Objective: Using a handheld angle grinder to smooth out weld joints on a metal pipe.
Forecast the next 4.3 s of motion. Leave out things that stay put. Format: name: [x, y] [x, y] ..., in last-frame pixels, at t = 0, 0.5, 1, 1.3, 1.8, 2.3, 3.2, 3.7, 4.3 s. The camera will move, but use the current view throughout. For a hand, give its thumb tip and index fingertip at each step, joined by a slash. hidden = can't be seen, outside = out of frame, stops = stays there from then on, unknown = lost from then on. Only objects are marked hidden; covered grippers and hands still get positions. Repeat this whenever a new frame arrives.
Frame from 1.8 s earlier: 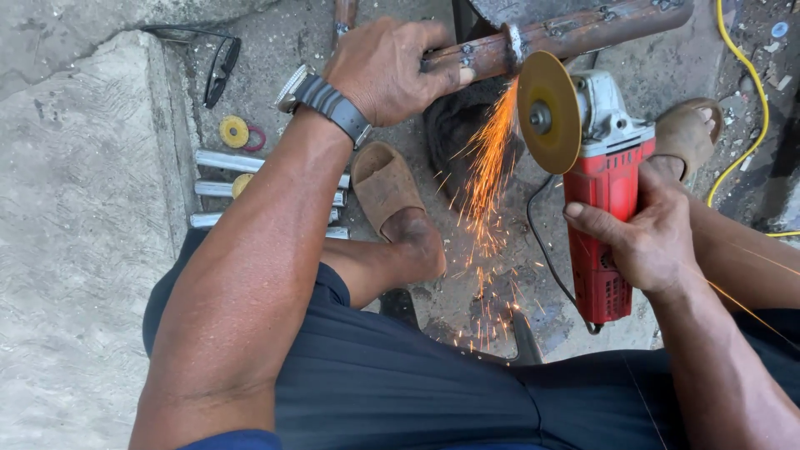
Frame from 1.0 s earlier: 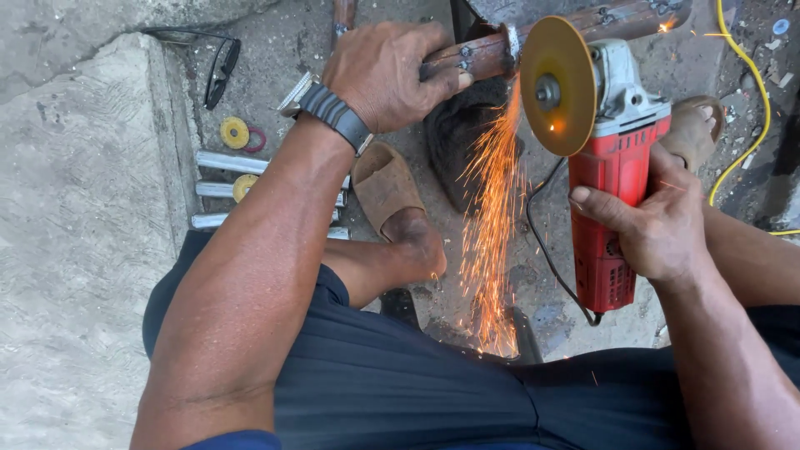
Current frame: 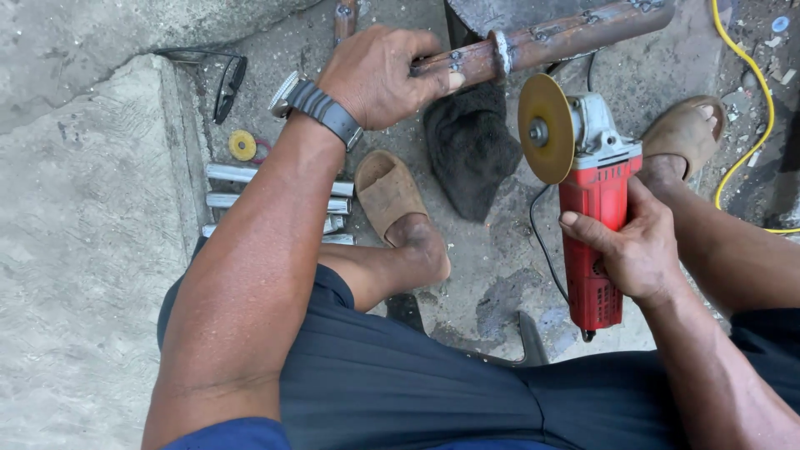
red angle grinder: [595, 186] [590, 177] [592, 173] [598, 162] [598, 170] [602, 167] [607, 139] [605, 147] [604, 148]
left hand: [454, 77]/[445, 51] [455, 80]/[444, 57] [458, 81]/[439, 66] [458, 83]/[437, 66] [460, 86]/[432, 70] [460, 89]/[432, 69] [456, 89]/[429, 71] [458, 88]/[432, 70] [461, 83]/[436, 73]
right hand: [568, 217]/[588, 198] [562, 210]/[585, 189] [564, 208]/[588, 185] [569, 197]/[590, 172] [567, 204]/[589, 185] [571, 204]/[593, 179] [573, 180]/[594, 144] [572, 187]/[592, 156] [570, 184]/[594, 147]

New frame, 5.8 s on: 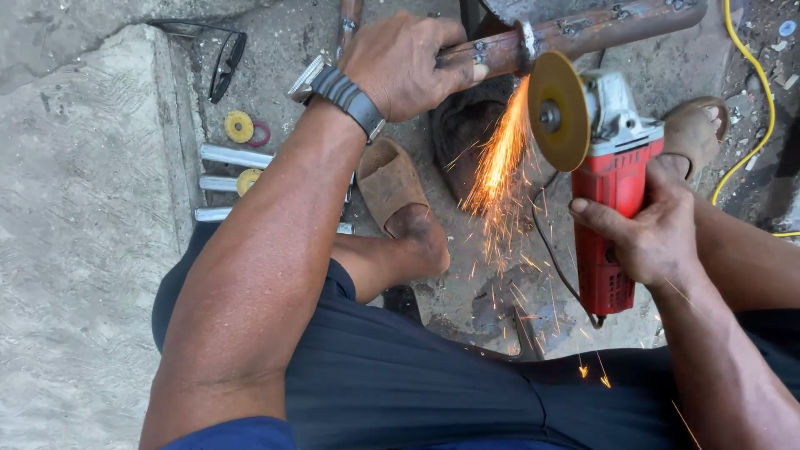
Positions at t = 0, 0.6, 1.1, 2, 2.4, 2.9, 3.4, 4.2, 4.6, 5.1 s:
red angle grinder: [611, 171] [620, 165] [621, 159] [615, 165] [613, 168] [624, 183] [605, 178] [612, 169] [618, 154] [621, 149]
left hand: [482, 70]/[450, 66] [480, 73]/[451, 58] [483, 77]/[454, 55] [482, 71]/[450, 66] [481, 69]/[461, 63] [481, 51]/[458, 76] [478, 60]/[462, 66] stops
right hand: [579, 202]/[602, 177] [586, 201]/[611, 183] [587, 195]/[610, 178] [581, 198]/[604, 181] [577, 200]/[601, 182] [592, 210]/[616, 184] [574, 210]/[599, 187] [581, 200]/[607, 185] [583, 193]/[608, 170] [585, 184]/[607, 155]

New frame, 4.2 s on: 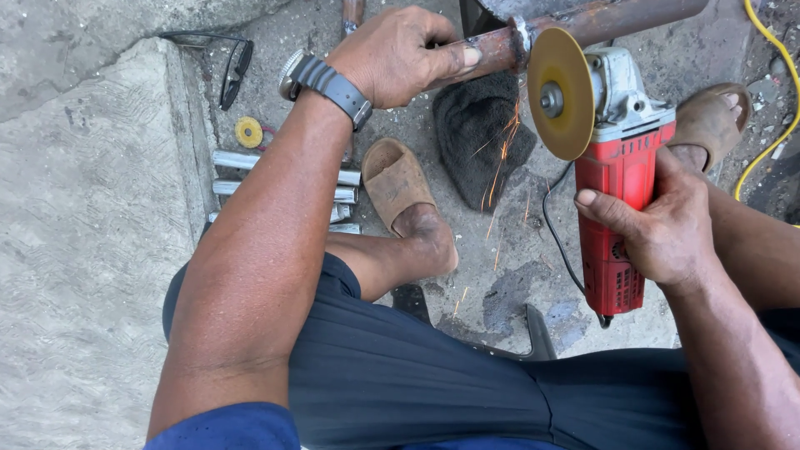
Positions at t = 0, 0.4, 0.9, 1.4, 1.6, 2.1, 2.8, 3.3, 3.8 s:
red angle grinder: [616, 161] [622, 146] [624, 140] [624, 145] [624, 147] [625, 149] [622, 163] [619, 162] [623, 148]
left hand: [474, 54]/[452, 68] [476, 55]/[458, 64] [478, 56]/[457, 66] [476, 57]/[456, 61] [479, 60]/[454, 63] [478, 62]/[452, 60] [481, 67]/[453, 51] stops
right hand: [585, 194]/[612, 179] [586, 187]/[612, 163] [588, 178]/[610, 147] [589, 184]/[613, 160] [589, 186]/[615, 159] [590, 186]/[613, 169] [591, 199]/[619, 176] [588, 198]/[616, 178] [591, 187]/[615, 161]

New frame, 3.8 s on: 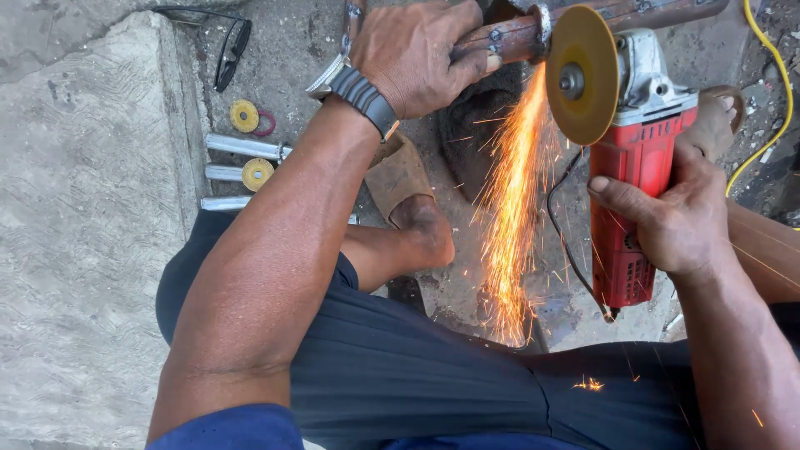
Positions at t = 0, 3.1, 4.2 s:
red angle grinder: [632, 144] [720, 2] [724, 2]
left hand: [493, 60]/[469, 35] [521, 96]/[480, 96] [524, 94]/[482, 96]
right hand: [599, 181]/[623, 157] [696, 40]/outside [690, 48]/outside

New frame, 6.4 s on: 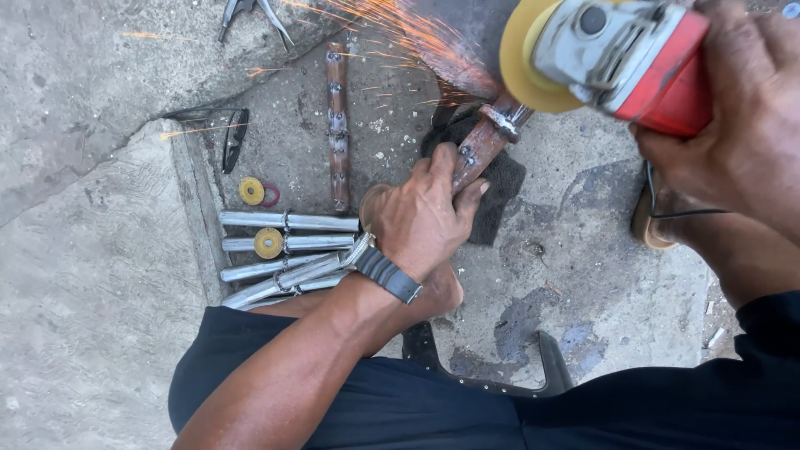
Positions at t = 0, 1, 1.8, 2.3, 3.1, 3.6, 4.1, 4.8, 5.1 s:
red angle grinder: [668, 72] [641, 94] [639, 85] [641, 87] [643, 91] [660, 70] [647, 83] [723, 26] [717, 39]
left hand: [482, 184]/[450, 161] [486, 188]/[450, 170] [482, 187]/[455, 154] [484, 186]/[457, 176] [481, 194]/[458, 166] [481, 198]/[457, 156] [488, 197]/[463, 168] [480, 190]/[460, 162] [492, 197]/[464, 169]
right hand: [654, 115]/[684, 15] [645, 137]/[680, 34] [645, 125]/[691, 12] unknown

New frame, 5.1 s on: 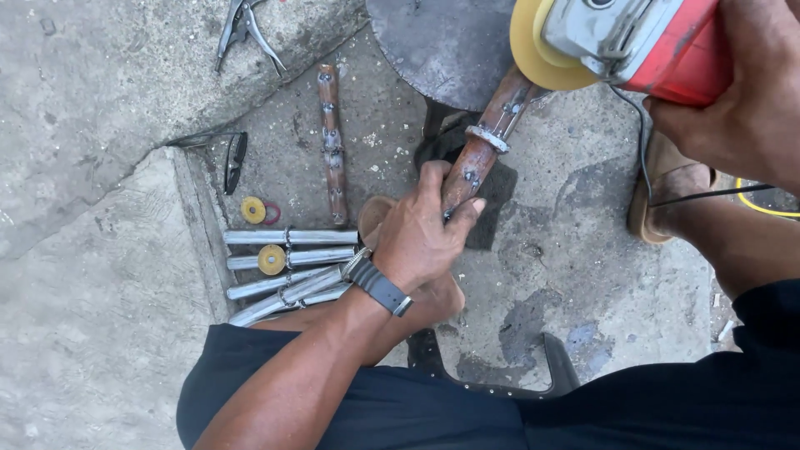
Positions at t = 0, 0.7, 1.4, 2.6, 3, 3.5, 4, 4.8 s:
red angle grinder: [675, 40] [627, 82] [615, 79] [672, 30] [654, 49] [614, 81] [611, 94] [648, 47]
right hand: [656, 82]/[679, 7] [634, 121]/[661, 13] [620, 114]/[650, 21] [666, 90]/[712, 18] [643, 98]/[683, 4] [625, 115]/[650, 29] [618, 128]/[652, 21] [641, 95]/outside

